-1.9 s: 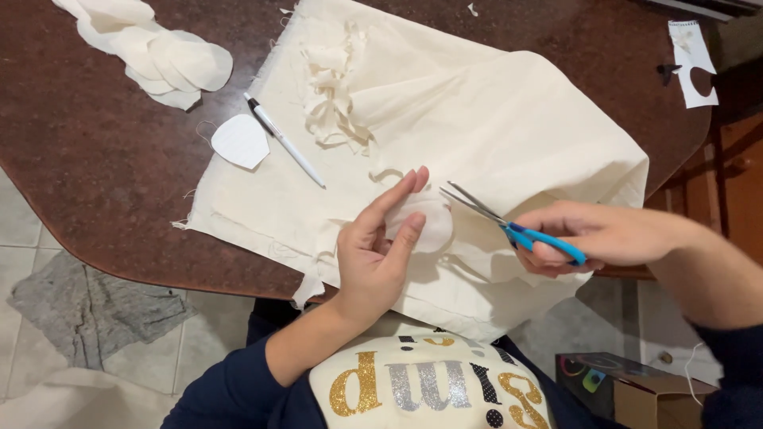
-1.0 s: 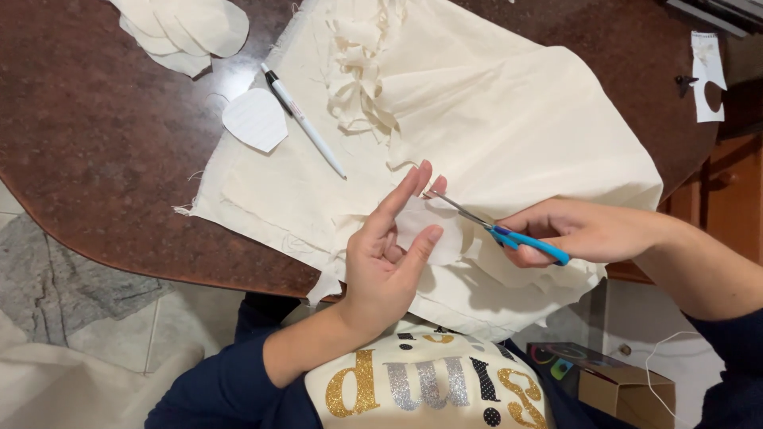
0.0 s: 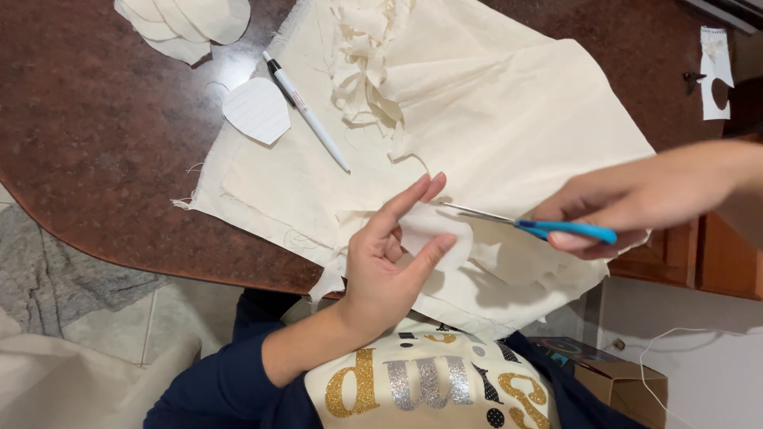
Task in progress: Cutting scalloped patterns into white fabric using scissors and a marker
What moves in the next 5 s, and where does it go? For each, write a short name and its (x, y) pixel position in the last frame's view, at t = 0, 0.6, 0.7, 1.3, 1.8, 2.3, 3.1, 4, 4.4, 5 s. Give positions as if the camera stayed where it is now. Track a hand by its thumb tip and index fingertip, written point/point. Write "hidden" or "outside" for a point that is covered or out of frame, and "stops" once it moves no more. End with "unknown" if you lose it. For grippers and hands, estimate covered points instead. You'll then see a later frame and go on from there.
blue-handled scissors: (522, 223) (494, 222) (494, 221) (484, 220) (489, 220) (493, 219) (470, 216) (466, 219) (458, 222) (450, 227)
petal-shaped fabric cutout: (439, 235) (423, 233) (422, 234) (421, 239) (421, 241) (411, 238) (410, 241) (410, 242) (412, 244) (413, 248)
left hand: (449, 240)/(426, 181) (445, 241)/(418, 177) (445, 242)/(419, 179) (447, 244)/(419, 181) (449, 247)/(421, 183) (426, 241)/(414, 205) (415, 240)/(397, 192) (416, 242)/(397, 193) (418, 243)/(402, 196) (423, 247)/(407, 201)
right hand: (546, 248)/(585, 259) (521, 245)/(557, 233) (523, 244)/(559, 230) (514, 248)/(547, 230) (520, 248)/(554, 217) (525, 246)/(560, 215) (502, 233)/(535, 216) (503, 244)/(531, 215) (493, 245)/(521, 208) (485, 239)/(514, 212)

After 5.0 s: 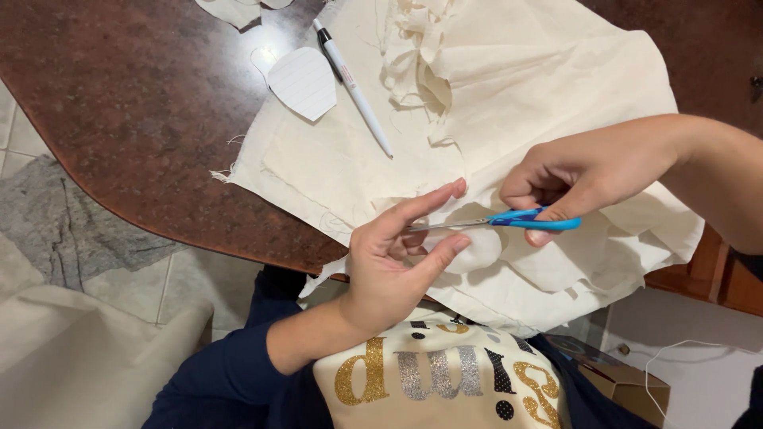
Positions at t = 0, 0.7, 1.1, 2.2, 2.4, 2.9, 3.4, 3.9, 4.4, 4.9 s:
blue-handled scissors: (491, 220) (681, 259) (626, 271) (662, 315) (689, 328) (671, 257) (652, 297) (618, 230) (644, 239) (674, 280)
large cream fabric sheet: (489, 137) (489, 137) (489, 137) (489, 137) (489, 137) (500, 143) (460, 142) (459, 135) (467, 132) (465, 132)
petal-shaped fabric cutout: (471, 244) outside outside outside stops
left hand: (465, 240)/(453, 190) (369, 207)/(354, 194) outside (599, 408)/(597, 384) (596, 399)/(602, 373) (505, 156)/(549, 145) (466, 116)/(472, 107) (502, 195)/(532, 142) (532, 223)/(559, 187) (500, 224)/(516, 186)
right hand: (529, 236)/(563, 211) (700, 319)/(664, 296) (602, 283)/(585, 258) (640, 316)/(619, 292) (664, 333)/(636, 300) (659, 275)/(606, 259) (637, 314)/(597, 311) (601, 252)/(592, 210) (639, 267)/(599, 203) (655, 302)/(622, 276)

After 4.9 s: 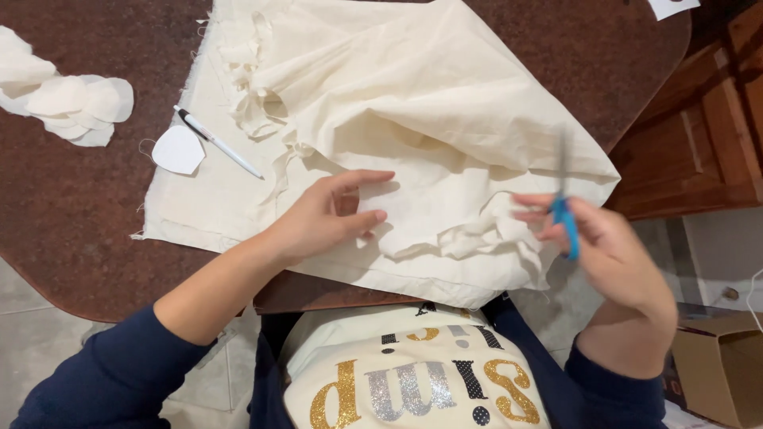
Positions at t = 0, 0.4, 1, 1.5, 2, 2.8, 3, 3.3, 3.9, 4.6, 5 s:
blue-handled scissors: (561, 203) (500, 139) (748, 42) (758, 50) (723, 107) (684, 171) (687, 168) (702, 158) (487, 58) (575, 124) (539, 168)
large cream fabric sheet: (381, 149) (392, 149) (402, 149) (410, 150) (441, 132) (429, 159) (430, 162) (435, 161) (424, 165) (401, 164) (411, 164)
left hand: (383, 216)/(395, 179) (393, 176)/(413, 139) (405, 270)/(433, 256) (406, 235)/(437, 165) (305, 44)/(333, 23) (252, 151)/(294, 122) (259, 166)/(296, 142) (252, 122)/(273, 139) (389, 142)/(396, 114) (359, 163)/(354, 169) (505, 271)/(526, 234)
right hand: (548, 230)/(524, 218) (485, 160)/(533, 141) (704, 42)/(720, 52) (710, 71)/(727, 58) outside (655, 187)/(668, 189) (652, 186)/(669, 185) (663, 178)/(685, 181) (462, 103)/(494, 80) (531, 152)/(556, 139) (501, 209)/(535, 169)

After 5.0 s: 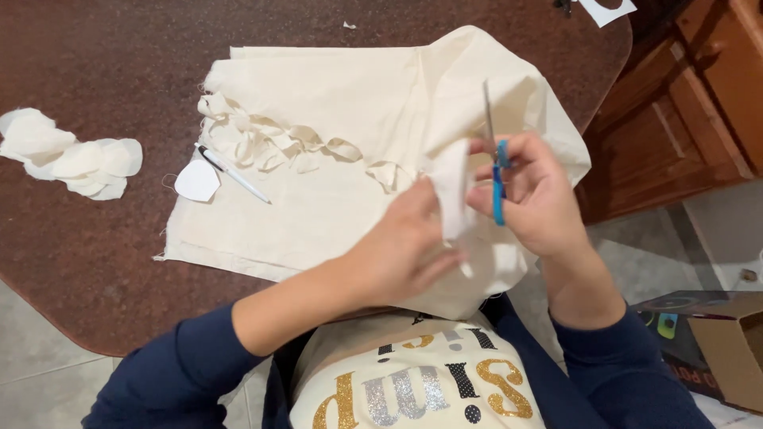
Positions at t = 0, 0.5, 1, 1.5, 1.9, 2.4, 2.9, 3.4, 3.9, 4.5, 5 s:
blue-handled scissors: (495, 161) (666, 120) (615, 141) (487, 142) (540, 129) (399, 81) (655, 127) (518, 116) (476, 128) (447, 175) (359, 184)
large cream fabric sheet: (381, 173) (403, 165) (422, 163) (418, 152) (410, 146) (410, 149) (407, 149) (404, 161) (422, 155) (411, 154) (397, 155)
white and black pen: (234, 174) (234, 174) (234, 174) (192, 197) (162, 215) (145, 205) stops
left hand: (475, 256)/(488, 220) (329, 252)/(342, 226) (227, 204)/(203, 158) (214, 213)/(216, 180) (190, 195)/(191, 160) (255, 98)/(255, 75) (190, 182)/(197, 123) (286, 240)/(324, 196) (295, 152)/(287, 102) (311, 210)/(317, 188) (305, 197)/(298, 145)
right hand: (467, 202)/(492, 163) (638, 145)/(650, 146) (593, 132)/(607, 136) (488, 164)/(514, 140) (513, 119)/(535, 94) (377, 105)/(376, 99) (684, 147)/(611, 103) (499, 165)/(481, 171) (448, 167)/(456, 147) (420, 193)/(432, 173) (361, 204)/(388, 188)

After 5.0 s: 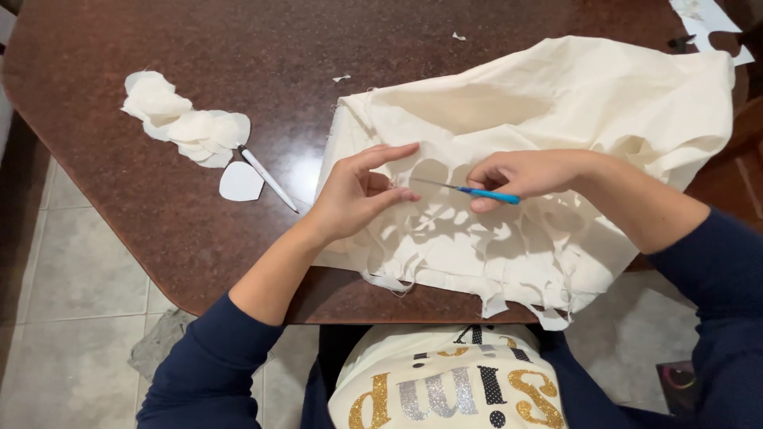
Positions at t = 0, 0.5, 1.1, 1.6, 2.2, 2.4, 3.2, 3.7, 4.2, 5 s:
blue-handled scissors: (465, 189) (445, 191) (459, 198) (451, 194) (517, 134) (530, 147) (471, 173) (515, 160) (513, 205) (495, 188)
large cream fabric sheet: (519, 167) (515, 159) (521, 165) (517, 163) (533, 174) (533, 169) (528, 160) (533, 163) (528, 163) (524, 161)
left hand: (412, 194)/(418, 142) (417, 208)/(422, 152) (421, 217)/(424, 148) (419, 221)/(422, 160) (436, 177)/(440, 107) (434, 128)/(446, 113) (434, 176)/(457, 126) (434, 176)/(457, 120) (455, 187)/(472, 191) (461, 196)/(474, 144)
right hand: (465, 210)/(493, 198) (451, 215)/(486, 198) (461, 218)/(480, 209) (459, 217)/(478, 205) (534, 161)/(462, 130) (539, 181)/(487, 168) (472, 197)/(504, 191) (525, 190)/(500, 193) (523, 243)/(476, 223) (500, 211)/(517, 207)

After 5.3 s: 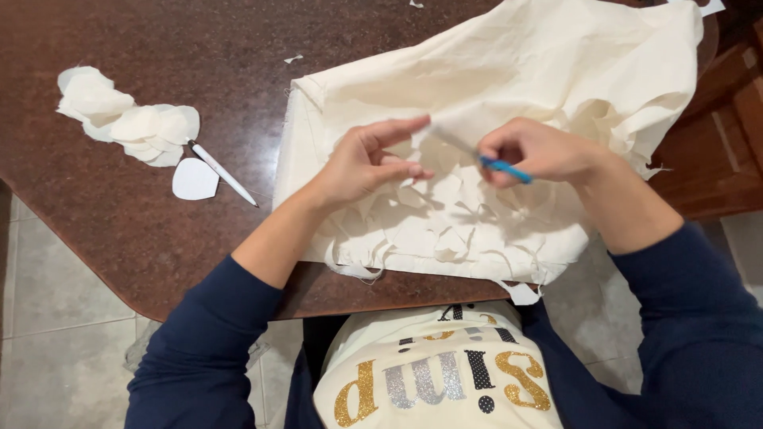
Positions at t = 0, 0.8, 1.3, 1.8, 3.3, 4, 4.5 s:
blue-handled scissors: (486, 161) (539, 189) (496, 180) (571, 201) (539, 194) (602, 122) (608, 144)
large cream fabric sheet: (483, 137) (511, 143) (500, 138) (486, 146) (490, 142) (502, 146) (490, 149)
left hand: (420, 175)/(427, 117) (469, 169)/(506, 126) (474, 195)/(497, 138) (427, 155)/(427, 145) (514, 200)/(523, 151) (470, 166)/(496, 92) (508, 106)/(497, 130)
right hand: (485, 189)/(503, 173) (537, 222)/(555, 215) (501, 202)/(507, 200) (575, 237)/(539, 228) (542, 213)/(545, 223) (572, 150)/(570, 150) (561, 168)/(567, 174)

